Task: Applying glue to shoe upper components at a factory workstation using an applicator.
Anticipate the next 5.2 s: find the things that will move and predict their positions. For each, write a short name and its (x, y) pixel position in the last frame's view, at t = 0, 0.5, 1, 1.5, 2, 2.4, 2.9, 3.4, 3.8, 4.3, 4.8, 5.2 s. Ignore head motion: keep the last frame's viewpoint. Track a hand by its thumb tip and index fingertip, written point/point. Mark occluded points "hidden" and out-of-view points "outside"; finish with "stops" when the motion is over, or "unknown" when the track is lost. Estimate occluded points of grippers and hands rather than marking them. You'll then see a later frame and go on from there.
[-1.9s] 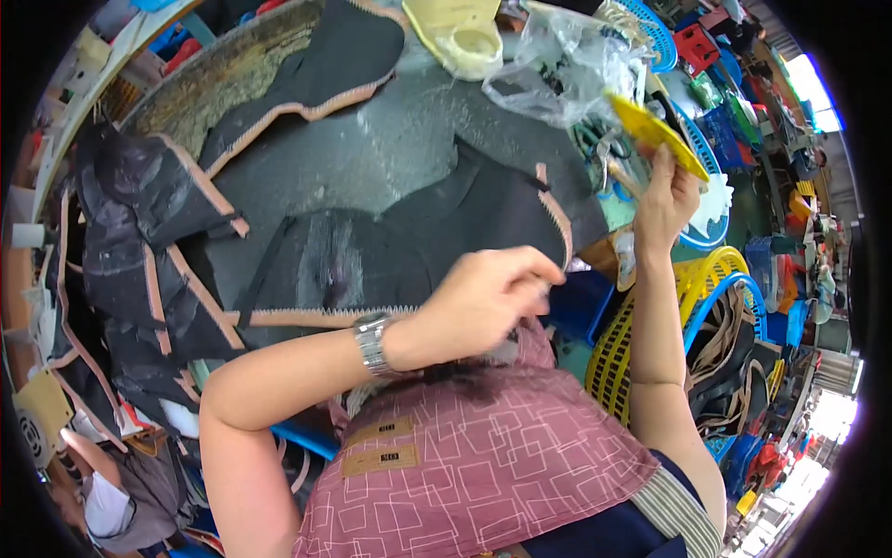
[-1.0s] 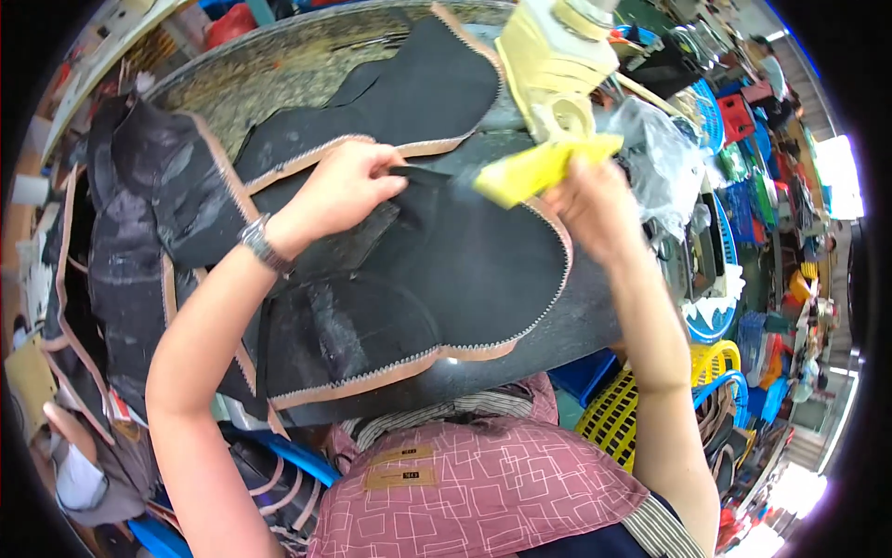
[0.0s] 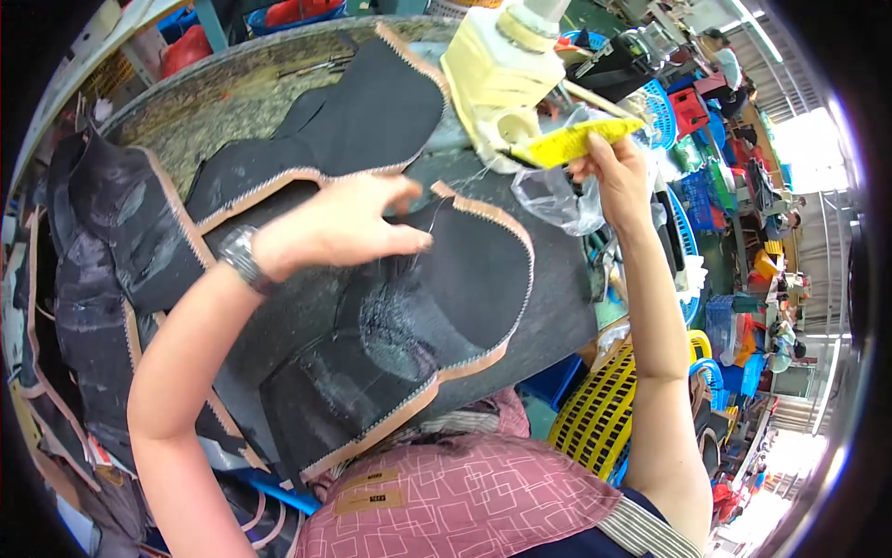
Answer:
yellow glue brush: (574, 141) (525, 141) (522, 251) (511, 246) (474, 304) (520, 301) (543, 247) (614, 161) (533, 113) (485, 196) (395, 343) (452, 360)
black shoe upper with tan trim: (404, 328) (401, 320) (388, 331) (389, 328) (406, 318) (395, 325) (137, 205) (151, 206) stops
black shoe upper with tan trim: (328, 133) (328, 133) (328, 133) (328, 133) (328, 133) (328, 133) (328, 133) (413, 64) (414, 324) (421, 328) (417, 308) (413, 324)
left hand: (401, 239)/(400, 202) (377, 219)/(372, 229) (378, 229)/(376, 231) (376, 220)/(373, 220) (378, 214)/(373, 212) (372, 223)/(369, 221) (106, 108)/(109, 67) (362, 131)/(392, 99) (422, 375)/(436, 346) (332, 327)/(342, 307) (320, 327)/(327, 303) (315, 326)/(324, 302)
right hand: (578, 138)/(567, 138) (547, 124)/(525, 130) (500, 254)/(517, 247) (502, 238)/(514, 239) (455, 287)/(475, 276) (517, 290)/(528, 286) (561, 230)/(552, 231) (633, 152)/(617, 154) (538, 108)/(534, 108) (503, 191)/(490, 193) (413, 346)/(398, 339) (467, 344)/(462, 343)

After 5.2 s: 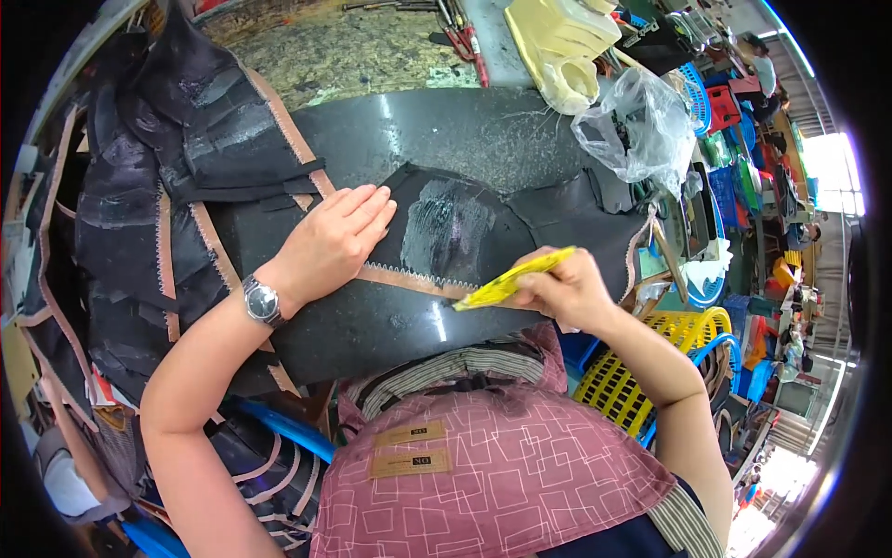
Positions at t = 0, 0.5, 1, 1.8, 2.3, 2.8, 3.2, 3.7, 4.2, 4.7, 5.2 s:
yellow glue brush: (513, 279) (587, 77) (593, 127) (633, 83) (592, 94) (500, 236) (471, 245) (597, 156) (606, 92) (472, 153) (541, 221)
black shoe upper with tan trim: (481, 234) (542, 256) (473, 261) (437, 294) (427, 304) (410, 286) (412, 280) (435, 255) (441, 254) (428, 269) (425, 269)
left hand: (374, 236)/(389, 209) (476, 258)/(512, 203) (490, 186)/(487, 184) (460, 210)/(500, 156) (459, 227)/(459, 222) (415, 179)/(421, 174) (403, 170)/(409, 163) (404, 189)/(428, 146) (432, 175)/(440, 161) (402, 172)/(398, 165) (404, 169)/(399, 164)
right hand: (530, 262)/(523, 264) (596, 76)/(590, 75) (608, 108)/(586, 112) (637, 79)/(629, 85) (619, 82)/(611, 85) (513, 235)/(503, 227) (477, 244)/(470, 238) (613, 151)/(600, 146) (618, 80)/(611, 84) (469, 165)/(484, 148) (521, 214)/(537, 205)

